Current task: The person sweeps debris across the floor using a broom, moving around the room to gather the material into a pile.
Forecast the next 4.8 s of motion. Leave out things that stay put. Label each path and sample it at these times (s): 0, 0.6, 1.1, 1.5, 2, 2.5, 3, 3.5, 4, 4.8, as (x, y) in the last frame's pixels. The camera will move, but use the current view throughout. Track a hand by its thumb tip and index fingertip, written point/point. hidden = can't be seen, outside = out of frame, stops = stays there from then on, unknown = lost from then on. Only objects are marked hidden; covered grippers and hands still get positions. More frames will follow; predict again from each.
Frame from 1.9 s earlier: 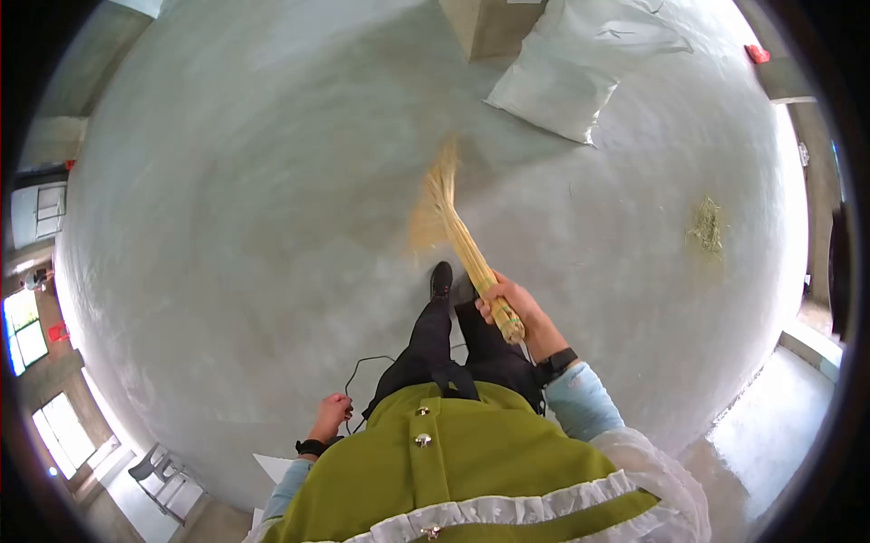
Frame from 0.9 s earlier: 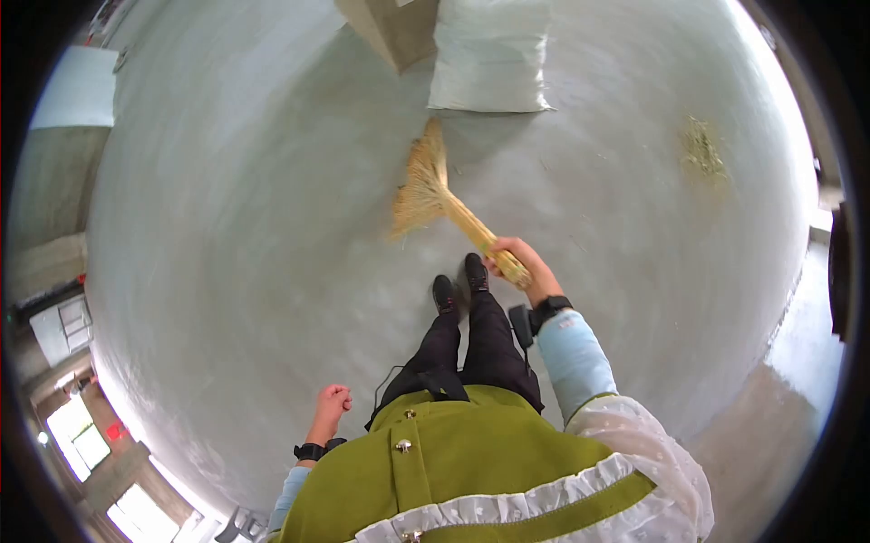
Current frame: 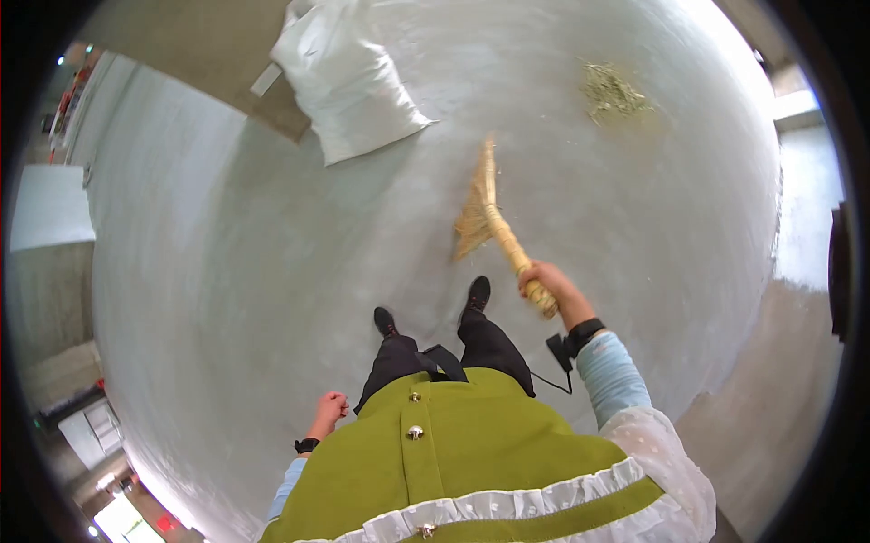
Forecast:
straw hand broom: (493, 219) (585, 220) (576, 208) (526, 117) (561, 68) (583, 50) (627, 71) (657, 91) (648, 76) (686, 78)
left hand: (344, 397)/(346, 398) (381, 342)/(382, 344) (409, 270)/(410, 273) (398, 221)/(398, 223) (398, 197)/(398, 199) (469, 106)/(470, 109) (503, 63)/(504, 65) (524, 25)/(524, 26) outside (557, 2)/(556, 4)
right hand: (523, 279)/(521, 274) (602, 274)/(601, 268) (614, 275)/(609, 266) (563, 178)/(555, 171) (575, 102)/(572, 101) (619, 79)/(618, 83) (657, 104)/(651, 104) (671, 125)/(664, 131) (635, 71)/(634, 71) (679, 88)/(679, 91)

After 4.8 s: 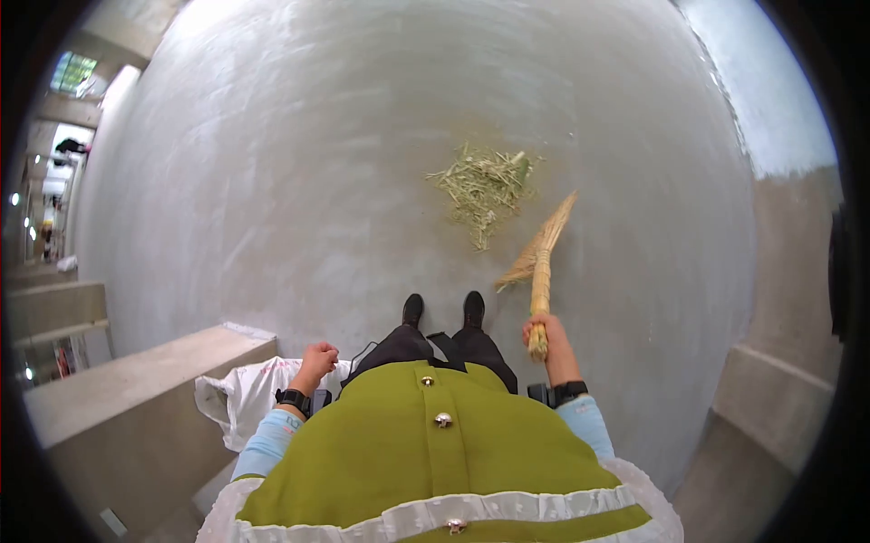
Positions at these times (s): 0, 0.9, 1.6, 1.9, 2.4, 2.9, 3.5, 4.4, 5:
straw hand broom: (542, 263) (334, 160) (326, 73) (289, 46) (282, 32) (213, 38) (196, 39) (155, 72) (169, 35)
left hand: (335, 353)/(337, 354) (250, 318)/(251, 318) (225, 213)/(226, 214) (227, 189)/(229, 191) (203, 143)/(205, 144) (191, 115)/(193, 115) (191, 112)/(194, 113) (156, 109)/(156, 108) (159, 81)/(159, 81)
right hand: (531, 320)/(533, 321) (355, 196)/(361, 196) (342, 81)/(347, 85) (306, 57)/(311, 57) (289, 31)/(294, 34) (227, 32)/(229, 33) (205, 32)/(207, 33) (163, 65)/(164, 65) (173, 31)/(175, 32)

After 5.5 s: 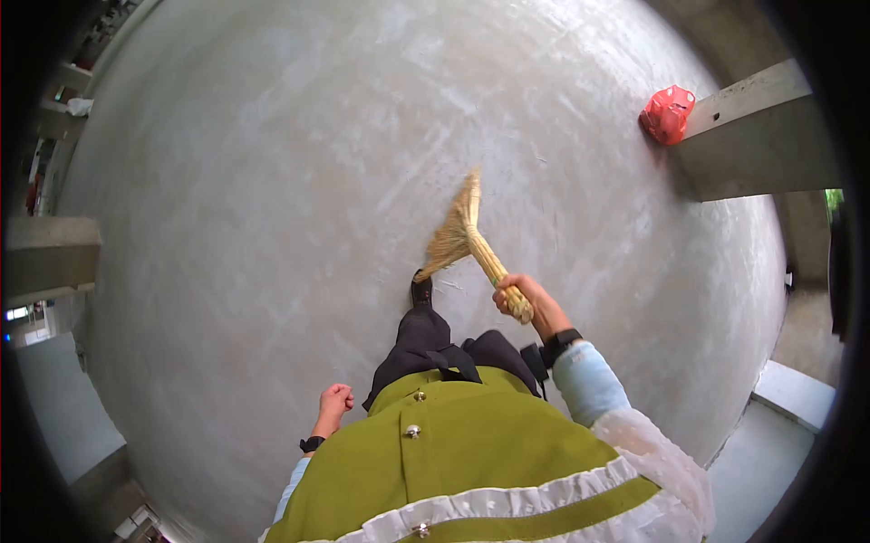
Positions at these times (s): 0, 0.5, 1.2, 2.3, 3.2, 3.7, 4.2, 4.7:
straw hand broom: (473, 239) (457, 146) (563, 93) outside outside outside outside outside
left hand: (348, 387)/(350, 390) (336, 293)/(338, 295) (418, 158)/(418, 161) (378, 71)/(377, 72) outside outside outside outside
right hand: (498, 283)/(497, 285) (474, 187)/(473, 192) (583, 136)/(582, 139) (556, 7)/(557, 13) outside outside outside outside

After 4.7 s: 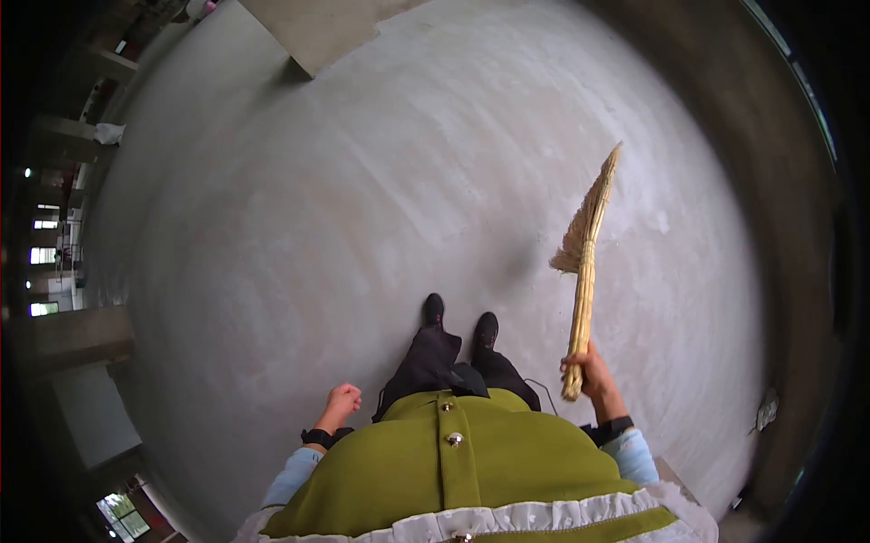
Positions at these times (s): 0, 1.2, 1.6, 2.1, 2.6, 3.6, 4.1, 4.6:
straw hand broom: (587, 258) (426, 77) (510, 28) (441, 5) outside outside outside outside
left hand: (360, 391)/(362, 394) (345, 214)/(347, 218) (376, 191)/(375, 191) (373, 75)/(374, 79) (369, 36)/(371, 40) outside outside outside
right hand: (572, 351)/(572, 342) (440, 102)/(443, 103) (511, 41)/(512, 44) (453, 12)/(454, 17) outside outside outside outside

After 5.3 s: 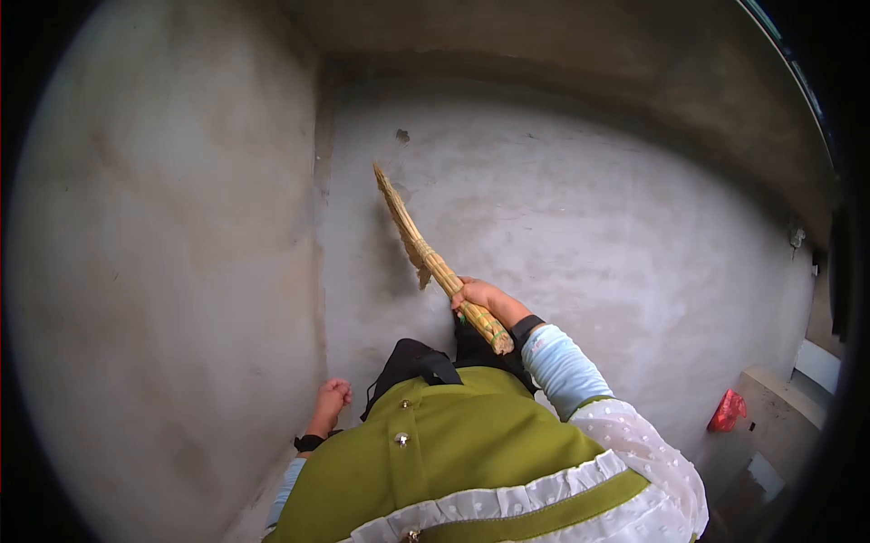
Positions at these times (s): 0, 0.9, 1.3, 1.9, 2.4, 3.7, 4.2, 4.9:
straw hand broom: (430, 258) (493, 142) (647, 179) (750, 181) (742, 224) (757, 131) (761, 202) (761, 222)
left hand: (347, 386)/(350, 388) (372, 355)/(379, 354) (482, 403)/(484, 404) (642, 242)/(645, 243) (686, 136)/(687, 139) (716, 78)/(716, 79) (701, 64)/(700, 64) (721, 85)/(720, 85)
right hand: (454, 301)/(450, 286) (530, 180)/(522, 184) (663, 234)/(643, 209) (753, 202)/(749, 203) (747, 253)/(741, 255) (756, 140)/(752, 141) (756, 196)/(753, 198) (754, 203)/(752, 208)

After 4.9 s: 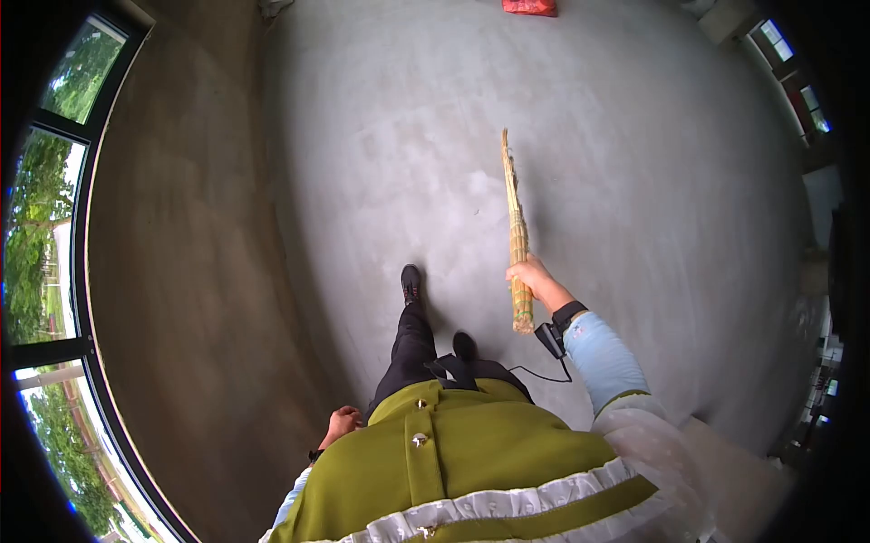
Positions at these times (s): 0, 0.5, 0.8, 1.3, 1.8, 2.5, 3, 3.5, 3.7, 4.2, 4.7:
straw hand broom: (518, 228) (478, 205) (598, 154) (636, 96) (690, 106) (702, 181) (708, 75) (689, 77) (673, 33) outside outside
left hand: (359, 414)/(361, 415) (391, 339)/(394, 340) (435, 312)/(437, 314) (579, 213)/(577, 217) (584, 154)/(581, 160) (568, 33)/(569, 36) (596, 30)/(596, 33) (596, 34)/(595, 36) (590, 31)/(591, 34) (557, 5)/(558, 8) (549, 5)/(549, 7)
right hand: (510, 277)/(514, 269) (516, 243)/(517, 249) (609, 189)/(608, 193) (657, 126)/(654, 130) (697, 133)/(694, 137) (700, 181)/(700, 184) (706, 87)/(704, 89) (683, 74)/(684, 74) (677, 49)/(677, 50) outside/(616, 1) outside

